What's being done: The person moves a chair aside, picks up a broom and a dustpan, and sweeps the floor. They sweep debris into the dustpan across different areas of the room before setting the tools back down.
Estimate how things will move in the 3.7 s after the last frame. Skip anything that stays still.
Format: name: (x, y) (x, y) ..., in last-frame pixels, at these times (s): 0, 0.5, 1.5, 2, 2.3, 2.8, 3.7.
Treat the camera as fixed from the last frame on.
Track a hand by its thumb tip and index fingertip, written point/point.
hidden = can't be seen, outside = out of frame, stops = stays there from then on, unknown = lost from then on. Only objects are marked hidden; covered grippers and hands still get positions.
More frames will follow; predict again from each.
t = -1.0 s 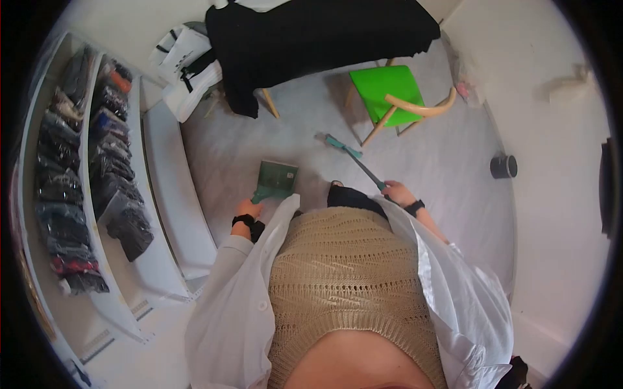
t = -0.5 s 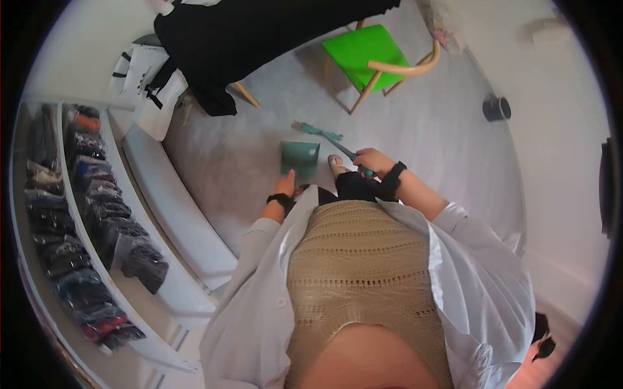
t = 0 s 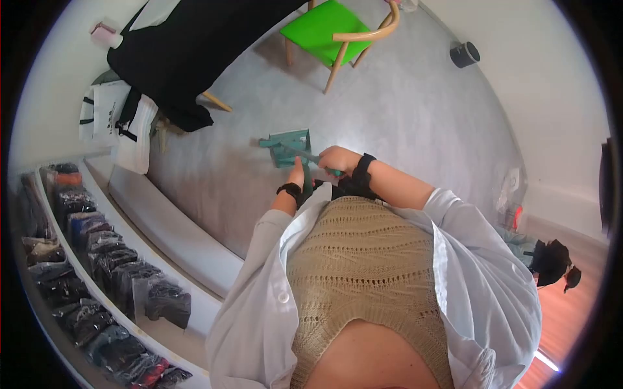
teal broom: (300, 153) (317, 145) (406, 97) (465, 65) (472, 43) (471, 23) (475, 8)
teal long-handled dustpan: (290, 149) (304, 143) (409, 99) (467, 72) (474, 46) (471, 23) (475, 10)
left hand: (294, 155)/(311, 171) (320, 152)/(331, 161) (403, 97)/(401, 105) (461, 59)/(462, 66) (468, 39)/(467, 43) (469, 20)/(467, 22) (472, 5)/(471, 6)
right hand: (321, 170)/(322, 169) (330, 176)/(330, 176) (454, 111)/(447, 108) (496, 115)/(492, 112) (500, 101)/(496, 100) (488, 108)/(484, 109) (510, 65)/(507, 67)

